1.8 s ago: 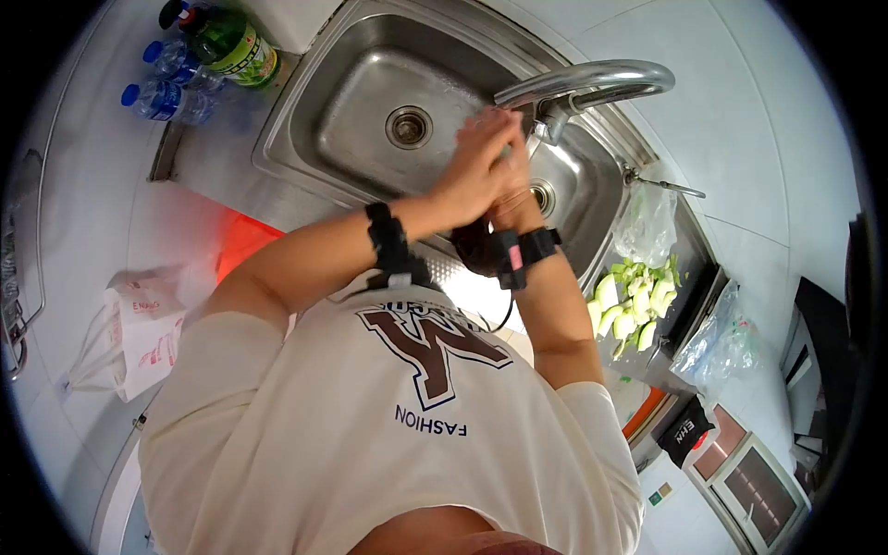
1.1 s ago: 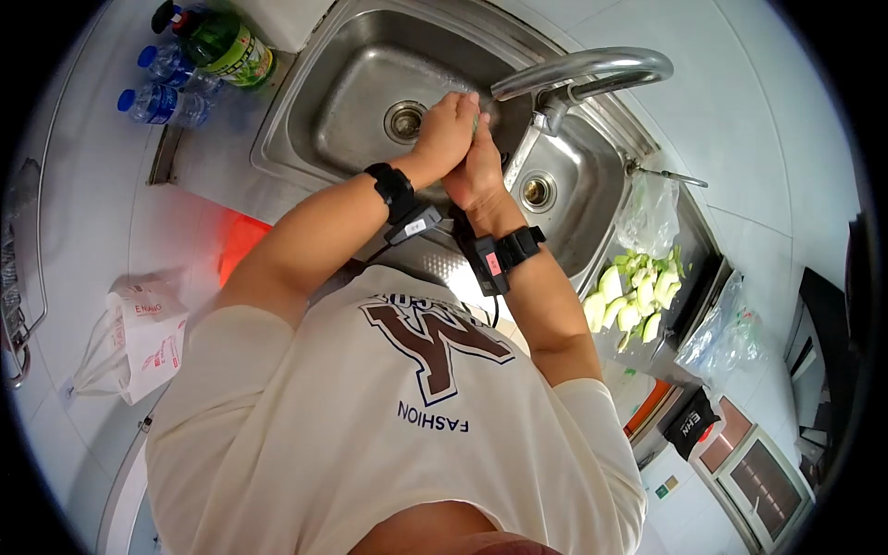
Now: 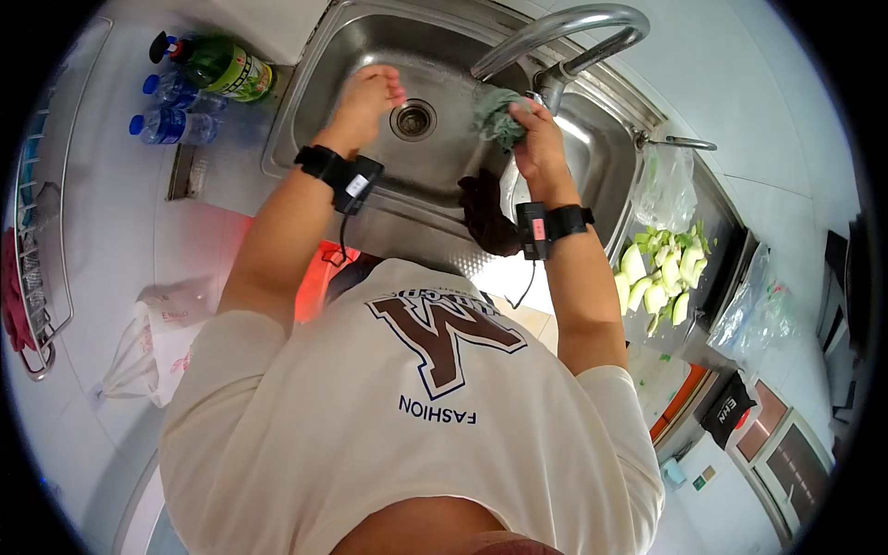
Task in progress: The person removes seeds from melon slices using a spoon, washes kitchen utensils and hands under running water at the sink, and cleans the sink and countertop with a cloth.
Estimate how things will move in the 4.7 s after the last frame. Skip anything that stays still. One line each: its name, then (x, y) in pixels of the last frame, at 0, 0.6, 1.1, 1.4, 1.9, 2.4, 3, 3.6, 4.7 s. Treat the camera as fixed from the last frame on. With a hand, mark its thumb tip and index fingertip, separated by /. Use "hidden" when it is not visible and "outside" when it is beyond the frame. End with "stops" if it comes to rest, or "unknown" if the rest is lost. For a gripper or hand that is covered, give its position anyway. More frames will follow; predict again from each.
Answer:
light green cleaning cloth: (498, 115) (464, 118) (443, 113) (481, 126) (469, 107) (485, 96) (472, 118) (461, 138) (269, 115)
left hand: (395, 81)/(401, 73) (420, 73)/(424, 81) (445, 78)/(465, 84) (473, 137)/(479, 131) (470, 64)/(475, 70) (490, 100)/(489, 86) (514, 125)/(512, 109) (459, 107)/(456, 114) (258, 115)/(260, 110)
right hand: (510, 105)/(511, 99) (480, 133)/(480, 107) (470, 149)/(456, 126) (526, 106)/(490, 106) (507, 93)/(479, 92) (496, 96)/(469, 87) (511, 99)/(477, 87) (465, 117)/(453, 112) (521, 207)/(524, 194)

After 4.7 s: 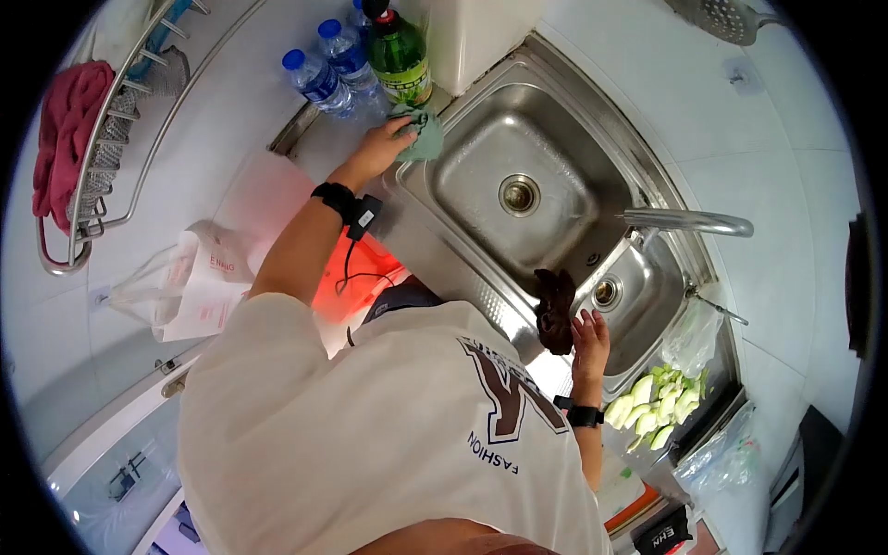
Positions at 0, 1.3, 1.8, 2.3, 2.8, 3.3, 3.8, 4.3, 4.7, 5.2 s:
light green cleaning cloth: (422, 135) (371, 129) (412, 93) (414, 131) (446, 106) (442, 113) (393, 166) (391, 156) (416, 200) (537, 302)
green dish soap pump bottle: (400, 61) (410, 67) (550, 244) (574, 294) (570, 288) (567, 288) (493, 152) (385, 53) (398, 79) (398, 79)
dark brown rag: (555, 308) (555, 308) (555, 308) (555, 308) (555, 308) (555, 308) (555, 308) (557, 307) (559, 307) (578, 311)
left hand: (416, 131)/(412, 123) (381, 154)/(367, 130) (423, 117)/(414, 91) (412, 153)/(413, 130) (437, 131)/(443, 108) (435, 139)/(442, 112) (389, 194)/(392, 168) (392, 192)/(394, 169) (403, 221)/(414, 202) (514, 309)/(536, 304)
right hand: (590, 320)/(593, 309) (382, 54)/(406, 36) (560, 245)/(578, 225) (602, 316)/(621, 303) (594, 306)/(613, 292) (592, 304)/(610, 289) (491, 147)/(511, 118) (379, 70)/(409, 37) (562, 300)/(585, 274) (589, 322)/(591, 316)

